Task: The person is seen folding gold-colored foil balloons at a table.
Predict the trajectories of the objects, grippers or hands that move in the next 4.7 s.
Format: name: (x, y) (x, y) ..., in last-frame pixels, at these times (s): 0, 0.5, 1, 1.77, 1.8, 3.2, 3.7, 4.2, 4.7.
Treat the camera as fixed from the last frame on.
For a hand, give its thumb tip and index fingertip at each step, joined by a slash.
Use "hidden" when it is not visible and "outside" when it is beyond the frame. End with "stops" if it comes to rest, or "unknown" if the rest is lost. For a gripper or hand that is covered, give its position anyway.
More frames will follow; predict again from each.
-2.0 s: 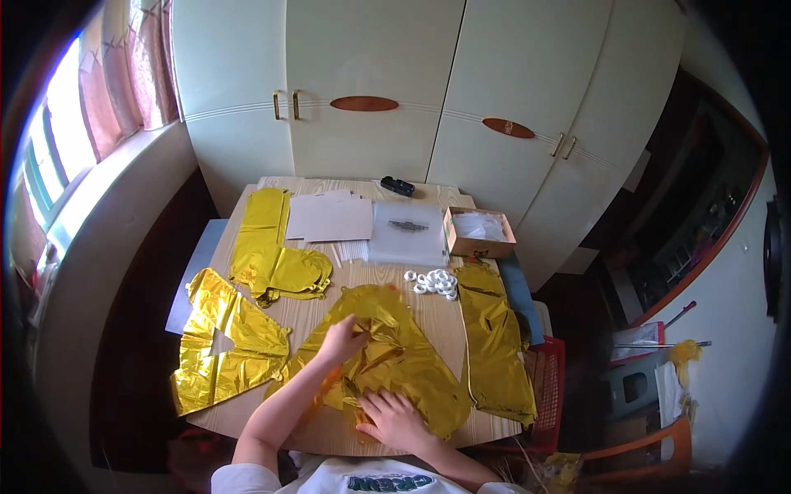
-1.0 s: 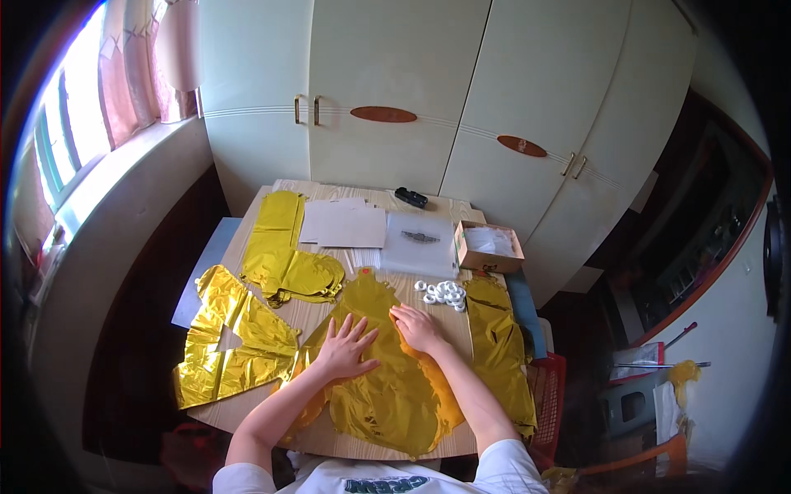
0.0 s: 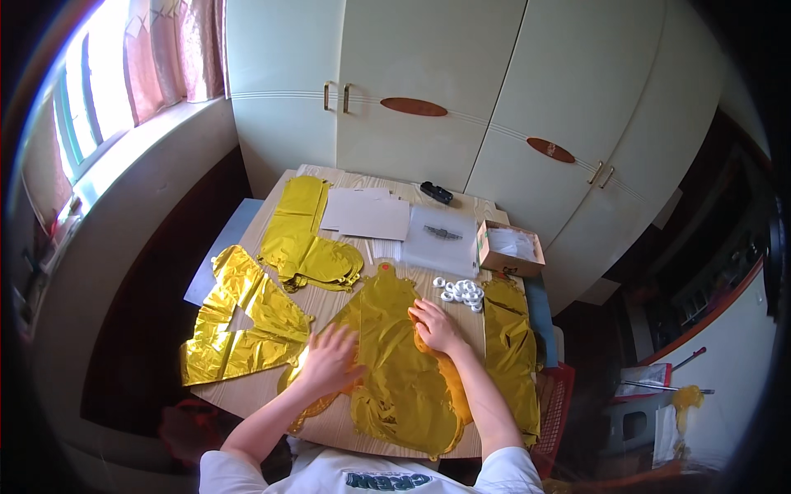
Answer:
large triangular gold foil balloon: (384, 356) (375, 355) (377, 350) (370, 352) (370, 352) (355, 354) stops
left hand: (363, 371)/(353, 333) (298, 403)/(283, 395) (283, 374)/(273, 374) (283, 400)/(273, 395) (283, 400)/(273, 394) (323, 281)/(322, 278) (320, 271)/(321, 270) (317, 267)/(313, 265) (312, 256)/(311, 261)
right hand: (416, 324)/(412, 308) (412, 328)/(407, 312) (411, 328)/(406, 311) (405, 326)/(402, 307) (403, 327)/(401, 307) (341, 277)/(342, 278) (335, 270)/(339, 266) (334, 265)/(335, 244) (329, 264)/(318, 259)

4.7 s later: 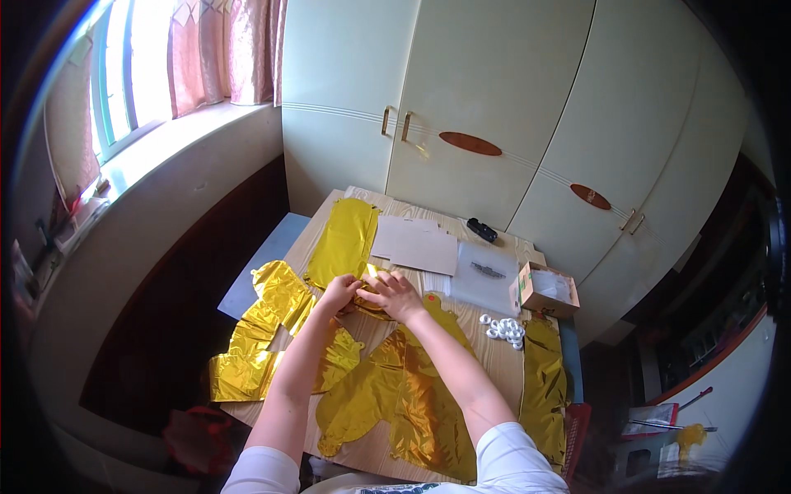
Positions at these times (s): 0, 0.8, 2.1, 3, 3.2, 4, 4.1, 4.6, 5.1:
L-shaped gold foil balloon: (340, 262) (340, 261) (344, 253) (348, 233) (350, 239) (361, 383) (364, 388) (374, 398) (391, 411)
left hand: (361, 282)/(358, 286) (359, 290)/(359, 286) (348, 275)/(347, 271) (324, 185)/(328, 175) (326, 197)/(331, 190) (395, 437)/(402, 419) (405, 449)/(411, 429) (311, 380)/(333, 384) (351, 361)/(355, 354)
right hand: (380, 292)/(369, 286) (376, 284)/(376, 281) (365, 308)/(363, 293) unknown

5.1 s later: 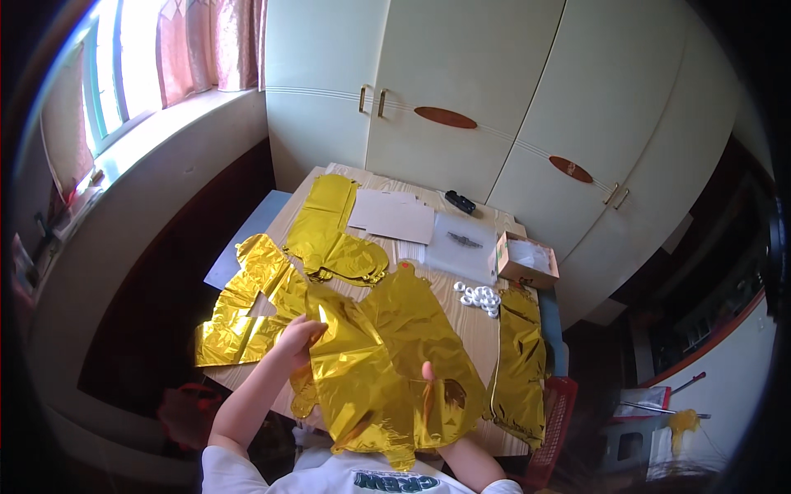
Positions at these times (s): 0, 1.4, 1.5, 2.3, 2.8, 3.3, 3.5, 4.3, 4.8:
L-shaped gold foil balloon: (361, 373) (406, 368) (406, 368) (402, 377) stops
left hand: (323, 324)/(328, 318) (414, 384)/(416, 343) (412, 386)/(415, 344) unknown
right hand: (436, 368)/(409, 363) (492, 410)/(462, 403) (497, 410)/(465, 404) (450, 393)/(455, 386) (440, 397)/(445, 390) (429, 394)/(433, 385) (429, 394)/(432, 384) (432, 399)/(431, 388) (429, 401)/(428, 390)

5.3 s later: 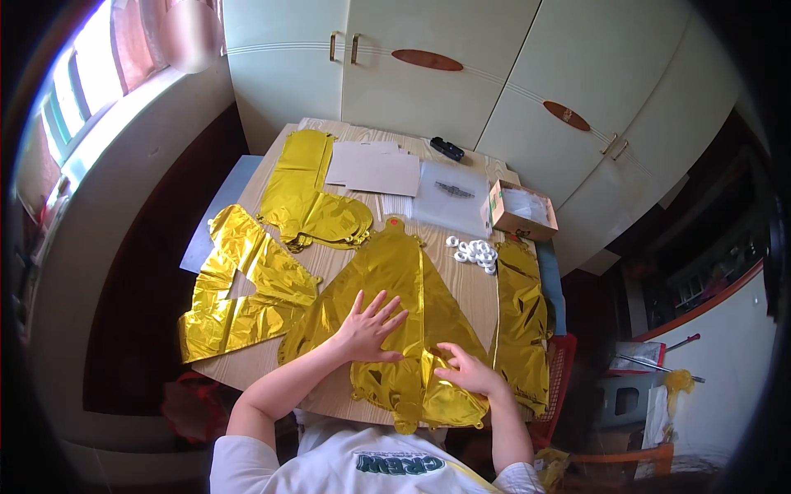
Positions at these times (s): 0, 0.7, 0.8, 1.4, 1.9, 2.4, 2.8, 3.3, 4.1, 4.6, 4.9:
right hand: (435, 372)/(440, 349) (419, 307)/(439, 286) (415, 307)/(435, 284) (431, 305)/(448, 297) (458, 303)/(468, 292) (430, 325)/(428, 313) (418, 325)/(419, 306) (416, 333)/(420, 287) (416, 338)/(418, 281) stops

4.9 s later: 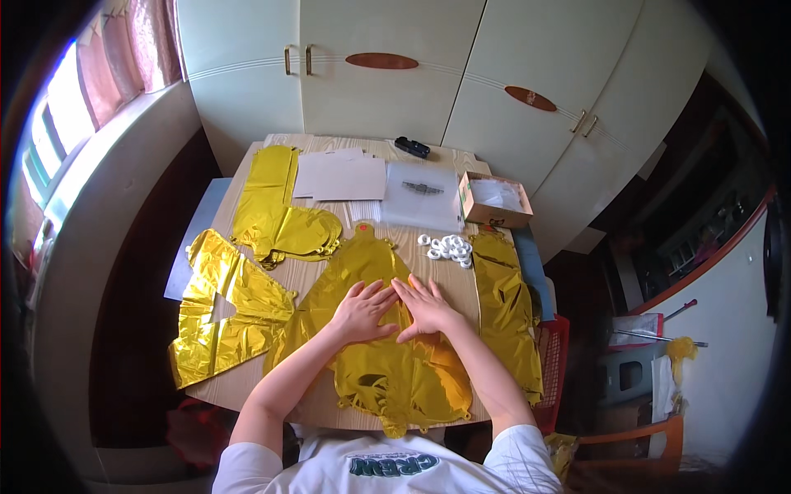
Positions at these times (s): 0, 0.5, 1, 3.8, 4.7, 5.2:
right hand: (399, 343)/(396, 281) (429, 381)/(446, 360) (456, 405)/(475, 375) (402, 405)/(401, 376) (374, 415)/(381, 376) (393, 397)/(394, 372)

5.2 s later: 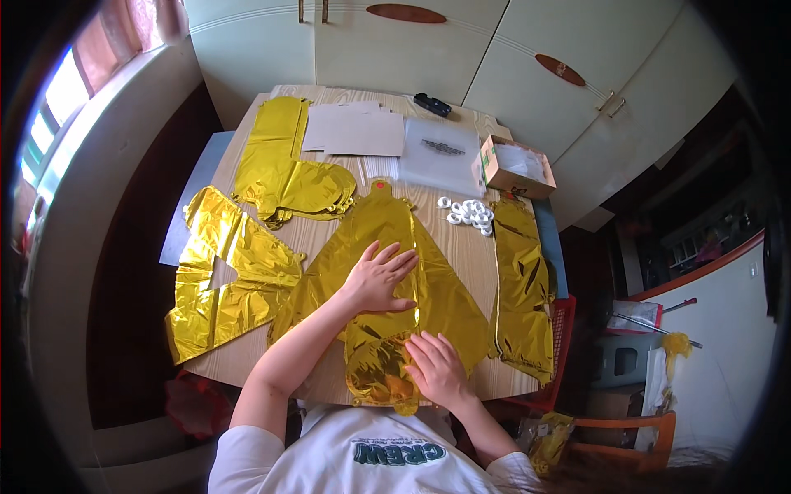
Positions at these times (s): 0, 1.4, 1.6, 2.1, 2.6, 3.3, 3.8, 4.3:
right hand: (405, 372)/(409, 344) (408, 366)/(412, 340) (407, 367)/(413, 337) (420, 324)/(419, 320) (422, 331)/(424, 321) (406, 373)/(409, 350) (403, 375)/(409, 342) (399, 385)/(410, 329)

